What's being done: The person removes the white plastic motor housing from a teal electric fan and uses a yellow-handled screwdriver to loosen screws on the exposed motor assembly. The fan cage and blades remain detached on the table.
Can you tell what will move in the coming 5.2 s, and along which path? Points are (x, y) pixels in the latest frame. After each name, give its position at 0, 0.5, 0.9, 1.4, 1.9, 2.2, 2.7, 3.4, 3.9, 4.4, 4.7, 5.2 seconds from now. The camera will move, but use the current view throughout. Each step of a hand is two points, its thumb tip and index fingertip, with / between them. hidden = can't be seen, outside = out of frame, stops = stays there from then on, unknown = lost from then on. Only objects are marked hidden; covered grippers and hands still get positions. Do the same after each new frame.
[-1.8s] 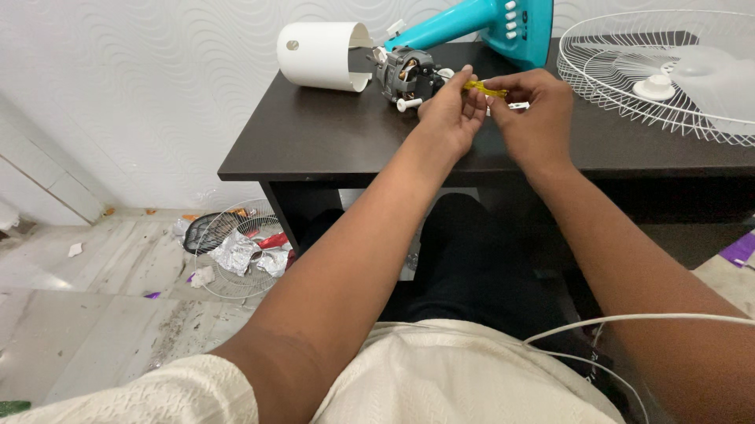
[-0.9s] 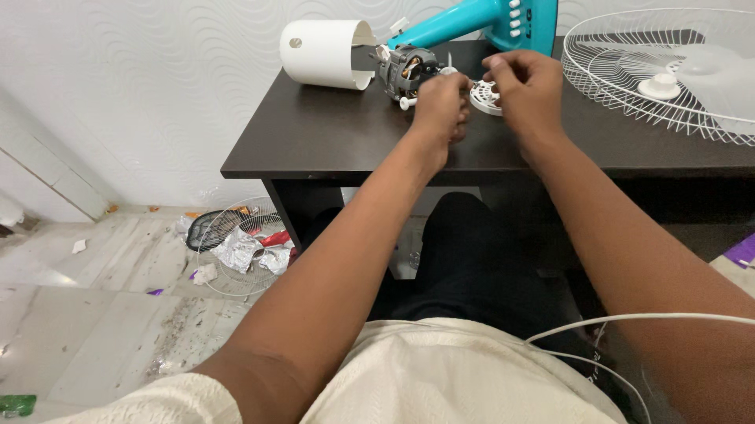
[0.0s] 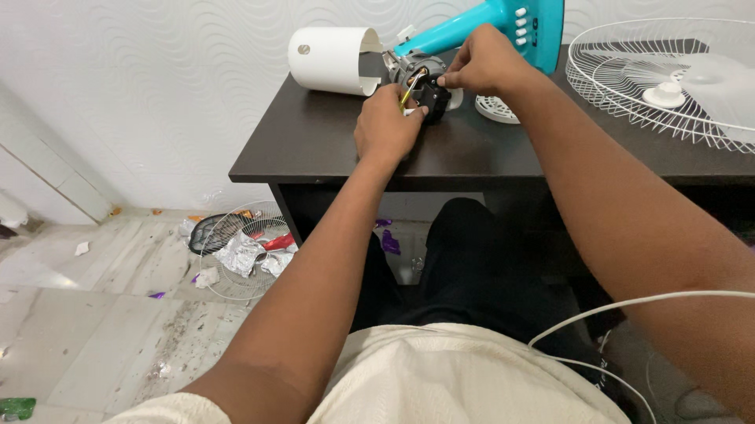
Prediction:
yellow-handled screwdriver: (408, 94) (408, 95) (410, 97) (407, 96) (409, 96) (411, 96) (412, 86) (475, 109) (476, 94) (470, 89) (475, 93) (476, 93)
small metal screw: (434, 80) (438, 78) (439, 80) (453, 91) hidden hidden hidden (498, 127) (500, 103) (503, 91) (568, 47) (628, 90)
left hand: (425, 110)/(409, 106) (424, 110)/(407, 101) (425, 112)/(409, 108) (425, 110)/(407, 99) (425, 110)/(409, 101) (428, 113)/(411, 106) (432, 100)/(408, 80) (485, 117)/(482, 101) (500, 107)/(490, 102) (499, 95)/(486, 98) stops
right hand: (444, 86)/(454, 76) (445, 82)/(450, 75) (445, 83)/(457, 76) (461, 90)/(474, 87) (475, 136)/(478, 123) (477, 134)/(482, 129) (482, 131)/(487, 126) (501, 126)/(494, 119) (504, 109)/(501, 98) (501, 101)/(500, 89) (575, 56)/(580, 41) (634, 89)/(639, 81)

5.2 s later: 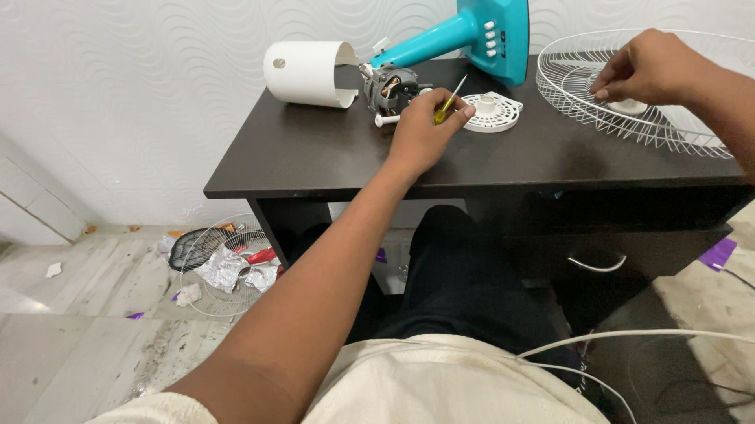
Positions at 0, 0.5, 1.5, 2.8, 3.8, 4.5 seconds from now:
yellow-handled screwdriver: (448, 104) (446, 105) (447, 105) (441, 87) (430, 100) (439, 100)
left hand: (473, 108)/(457, 113) (473, 109)/(458, 114) (473, 109)/(458, 113) (431, 74)/(415, 67) (390, 118)/(388, 94) (398, 111)/(374, 91)
right hand: (599, 97)/(603, 89) (596, 94)/(597, 87) (594, 115)/(595, 110) (435, 111)/(431, 110) (444, 104)/(433, 99) (438, 97)/(442, 95)

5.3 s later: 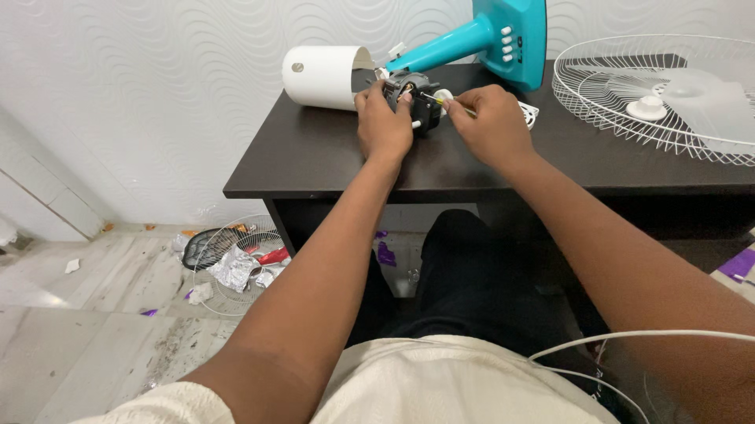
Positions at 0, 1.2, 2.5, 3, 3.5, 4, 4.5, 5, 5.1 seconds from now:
left hand: (407, 97)/(382, 83) (403, 96)/(388, 77) (403, 89)/(383, 76) (400, 86)/(383, 79) (398, 88)/(382, 84) (403, 85)/(385, 74) (440, 100)/(445, 121) (446, 93)/(448, 111) (446, 93)/(448, 109)
right hand: (447, 104)/(454, 106) (435, 112)/(444, 95) (442, 97)/(441, 124) (444, 96)/(442, 125) (437, 107)/(449, 115) (441, 98)/(449, 112) (457, 117)/(447, 104) (457, 109)/(460, 89) (457, 108)/(466, 89)

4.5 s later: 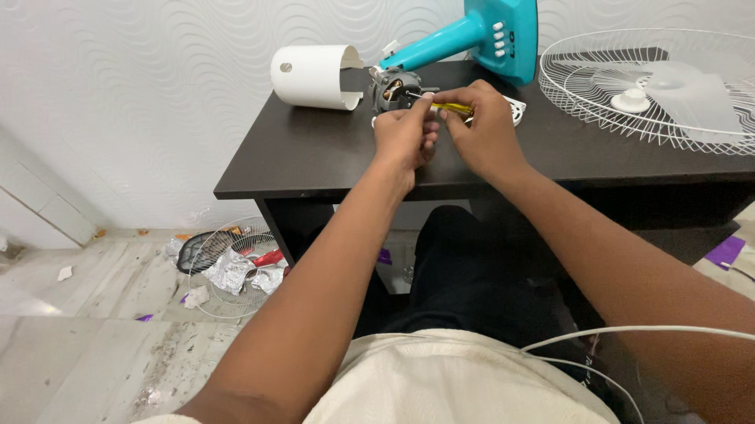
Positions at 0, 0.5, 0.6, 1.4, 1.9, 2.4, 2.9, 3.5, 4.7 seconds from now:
left hand: (430, 96)/(435, 118) (436, 89)/(438, 107) (436, 89)/(438, 105) (438, 86)/(441, 103) (432, 85)/(438, 100) (435, 89)/(438, 101) (389, 112)/(376, 102) (388, 115)/(387, 114) (391, 118)/(389, 115)
right hand: (447, 113)/(436, 100) (447, 104)/(449, 84) (446, 104)/(454, 85) (447, 111)/(448, 99) (452, 105)/(454, 91) (452, 104)/(453, 94) (457, 109)/(455, 101) (452, 132)/(436, 121) (429, 105)/(437, 86)

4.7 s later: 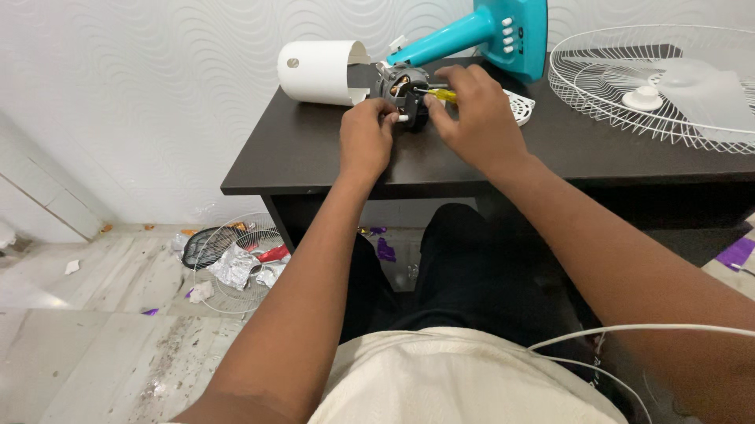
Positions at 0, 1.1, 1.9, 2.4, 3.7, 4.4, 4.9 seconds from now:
right hand: (433, 100)/(442, 82) (431, 94)/(440, 90) (434, 84)/(442, 83) (442, 100)/(448, 92) (436, 102)/(439, 90) (435, 86)/(444, 89) (427, 97)/(447, 94)

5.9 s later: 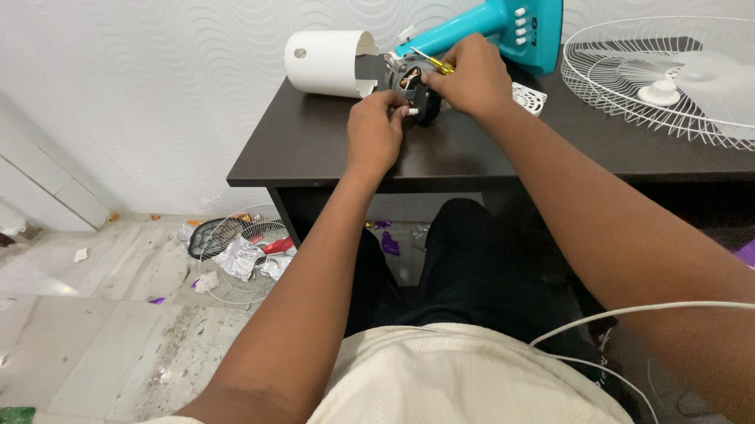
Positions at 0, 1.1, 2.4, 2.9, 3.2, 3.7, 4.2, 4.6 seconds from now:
yellow-handled screwdriver: (436, 64) (461, 88) (465, 94) (452, 96) (450, 94) (452, 98) (460, 100) (454, 98)
left hand: (406, 107)/(403, 104) (462, 88)/(468, 97) (454, 81)/(459, 97) (448, 92)/(461, 97) (446, 91)/(459, 97) (453, 92)/(461, 97) (453, 93)/(457, 101) (452, 94)/(461, 96)
right hand: (427, 81)/(445, 79) (470, 88)/(474, 80) (459, 93)/(463, 85) (466, 89)/(480, 79) (466, 99)/(473, 95) (466, 100)/(474, 96) stops

